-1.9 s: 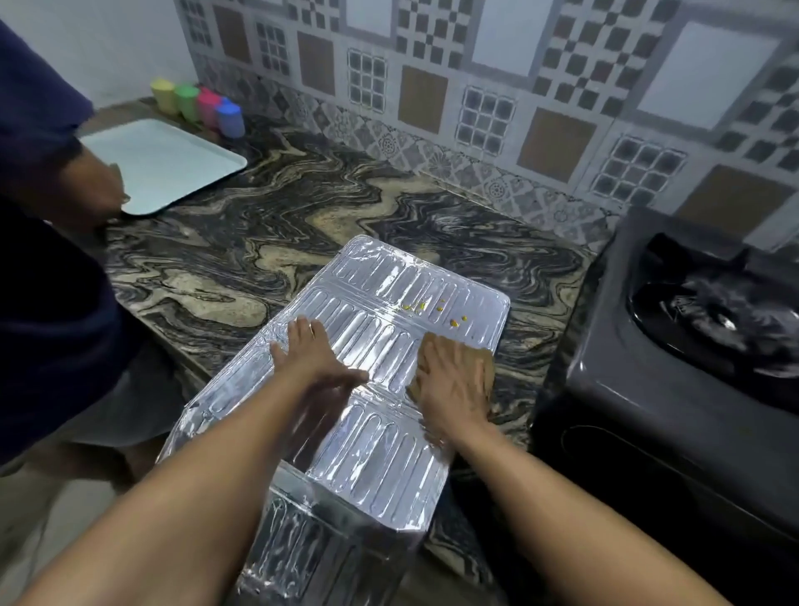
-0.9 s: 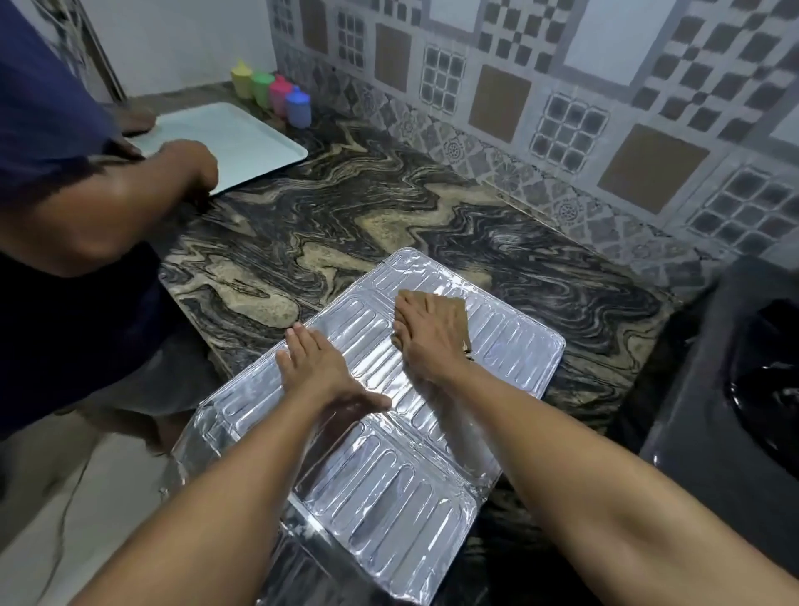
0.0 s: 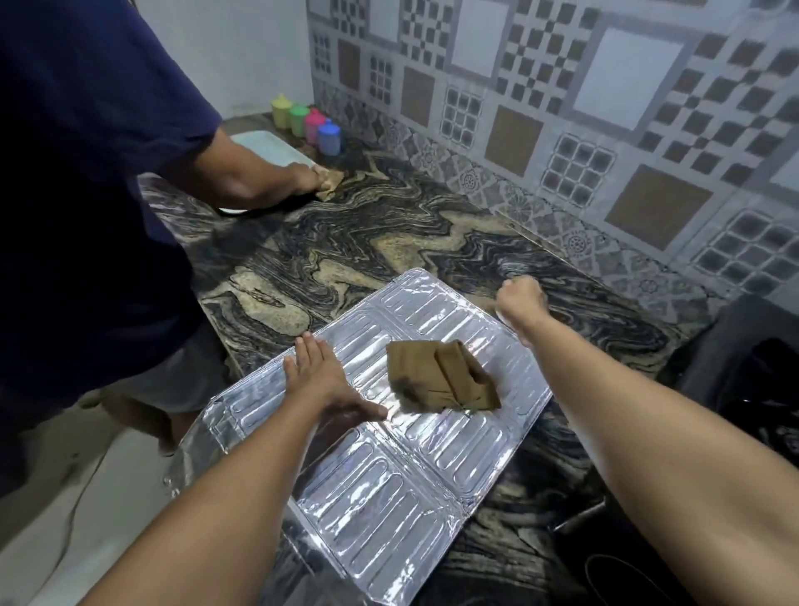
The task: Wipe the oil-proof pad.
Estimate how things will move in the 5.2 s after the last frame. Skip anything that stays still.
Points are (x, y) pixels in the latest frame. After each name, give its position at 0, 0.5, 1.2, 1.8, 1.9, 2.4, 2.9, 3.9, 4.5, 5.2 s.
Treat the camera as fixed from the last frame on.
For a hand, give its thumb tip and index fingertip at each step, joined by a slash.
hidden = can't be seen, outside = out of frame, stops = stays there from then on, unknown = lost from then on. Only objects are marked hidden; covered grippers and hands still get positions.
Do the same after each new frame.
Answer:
foldable foil oil-proof pad: (381, 422) (381, 423) (377, 425) (379, 420) (379, 421) (373, 417) (377, 420) (355, 418) (365, 421) (382, 419)
brown rag: (439, 375) (439, 375) (425, 320) (409, 301) (419, 308) (494, 365) (467, 439) (351, 327) (458, 437) (445, 459)
left hand: (391, 413)/(315, 335) (390, 410)/(316, 333) (376, 422)/(319, 331) (378, 420)/(317, 334) (378, 417)/(316, 334) (382, 418)/(314, 335) (380, 424)/(320, 335) (344, 429)/(294, 330) (345, 426)/(298, 337) (362, 402)/(326, 340)
right hand: (500, 286)/(498, 294) (480, 316)/(479, 293) (385, 329)/(418, 295) (381, 307)/(401, 281) (391, 314)/(412, 287) (456, 360)/(497, 340) (432, 447)/(459, 401) (326, 342)/(343, 309) (426, 441)/(458, 399) (417, 450)/(445, 408)

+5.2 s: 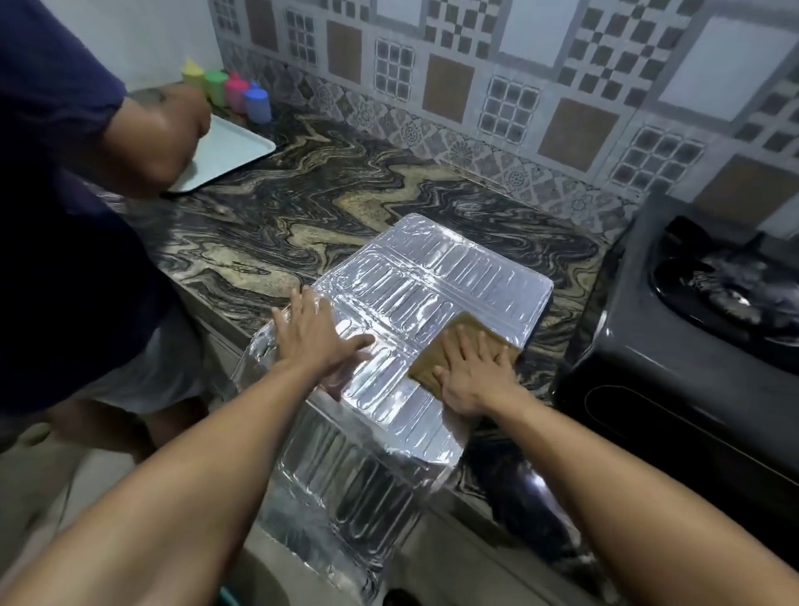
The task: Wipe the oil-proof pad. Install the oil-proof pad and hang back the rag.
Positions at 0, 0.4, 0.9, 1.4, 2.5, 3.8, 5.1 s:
foldable foil oil-proof pad: (393, 350) (385, 347) (382, 347) (377, 347) (390, 363) (545, 87) outside
brown rag: (464, 356) (479, 319) (435, 334) (440, 329) (519, 441) (578, 486) hidden
left hand: (375, 337)/(324, 293) (377, 356)/(332, 306) (367, 357)/(327, 304) (359, 358)/(319, 301) (290, 293)/(281, 292) (284, 59)/(272, 42) (706, 59)/(691, 61)
right hand: (432, 364)/(444, 328) (455, 329)/(465, 298) (404, 358)/(412, 321) (411, 345)/(425, 314) (506, 457)/(513, 446) outside outside

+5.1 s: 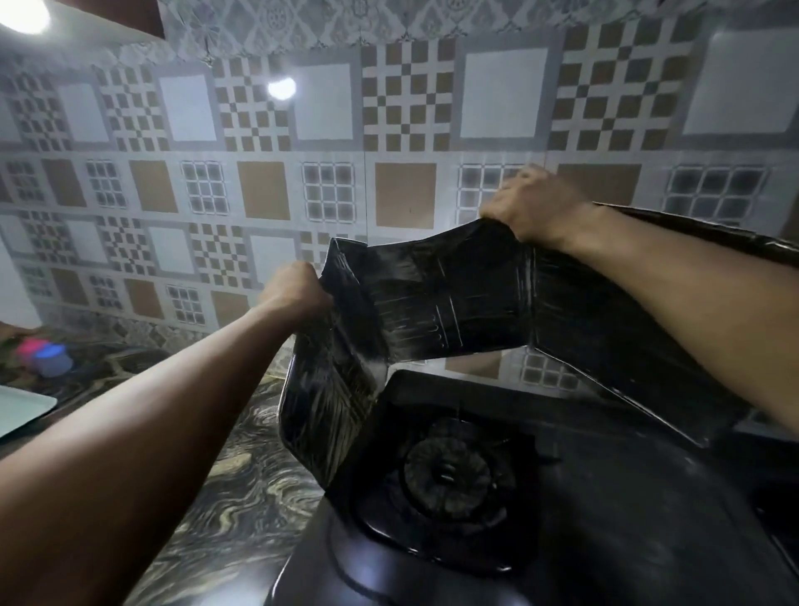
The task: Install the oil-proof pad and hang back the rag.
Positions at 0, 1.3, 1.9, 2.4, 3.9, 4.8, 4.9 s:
foldable foil oil-proof pad: (481, 300) (496, 339) (494, 339) (497, 338) (500, 341) (487, 334) (487, 334)
left hand: (323, 300)/(314, 303) (390, 315)/(373, 322) (377, 321)/(384, 330) (395, 317)/(396, 333) (347, 295)/(361, 368) (353, 404)/(349, 417) (347, 408)/(348, 417)
right hand: (477, 225)/(498, 225) (540, 317)/(539, 319) (570, 307)/(553, 303) (568, 312)/(556, 303) (516, 313)/(513, 284) (395, 343)/(403, 289) (401, 335)/(401, 290)

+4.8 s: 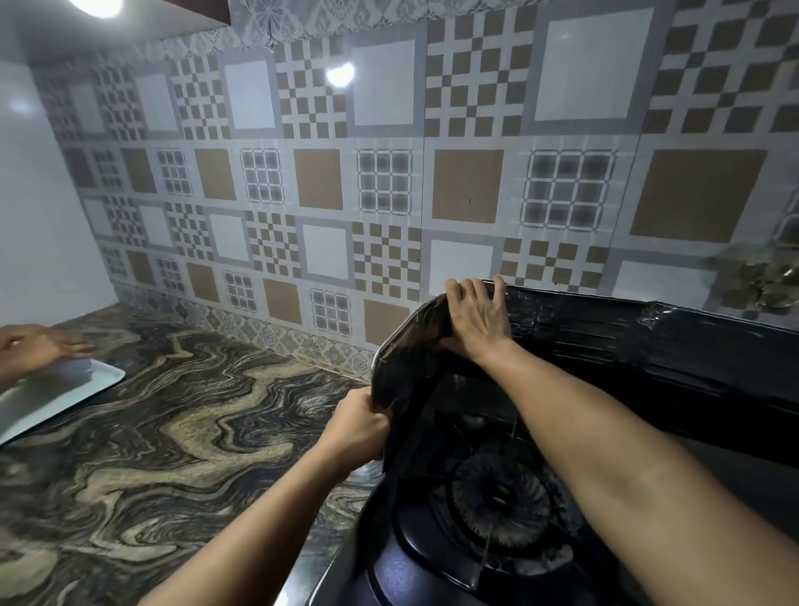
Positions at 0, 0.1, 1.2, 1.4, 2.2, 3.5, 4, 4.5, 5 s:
foldable foil oil-proof pad: (568, 350) (567, 350) (587, 353) (588, 355) (571, 350) stops
brown rag: hidden hidden hidden hidden outside outside outside (386, 545) (503, 527)
left hand: (397, 409)/(392, 422) (391, 413)/(391, 422) (402, 450)/(389, 449) (388, 456)/(373, 452) outside (202, 604)/outside outside (331, 417)/(344, 466) (565, 358)/(568, 411)
right hand: (443, 344)/(455, 286) (451, 336)/(453, 288) (489, 302)/(483, 282) (488, 340)/(488, 315) outside (206, 570)/outside (292, 429)/(237, 466) (576, 483)/(554, 474) (583, 412)/(579, 410)

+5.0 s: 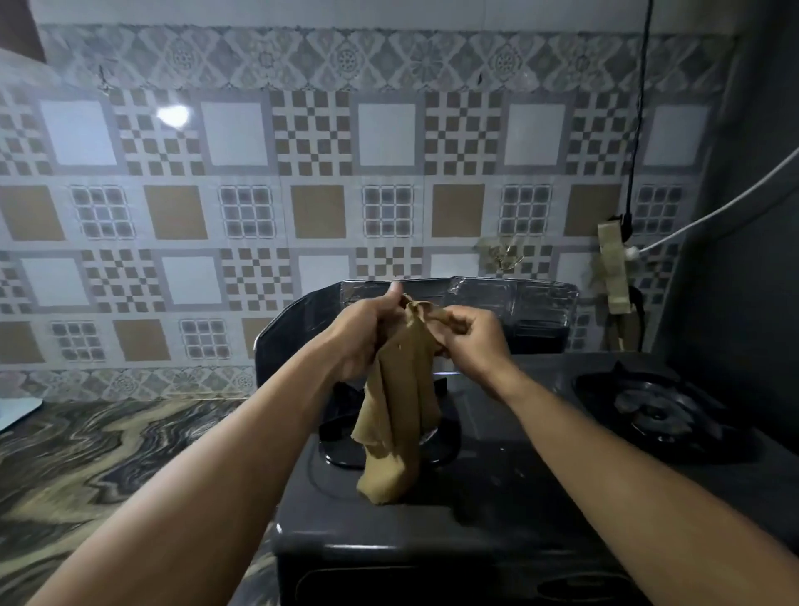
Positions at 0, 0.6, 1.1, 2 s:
brown rag: (399, 400) (516, 327) (511, 315) (501, 302)
left hand: (411, 294)/(418, 323) (473, 290)/(479, 292) (482, 286)/(499, 285) (499, 320)/(490, 308)
right hand: (425, 324)/(423, 322) (530, 276)/(525, 278) (549, 278)/(537, 276) (522, 291)/(510, 271)

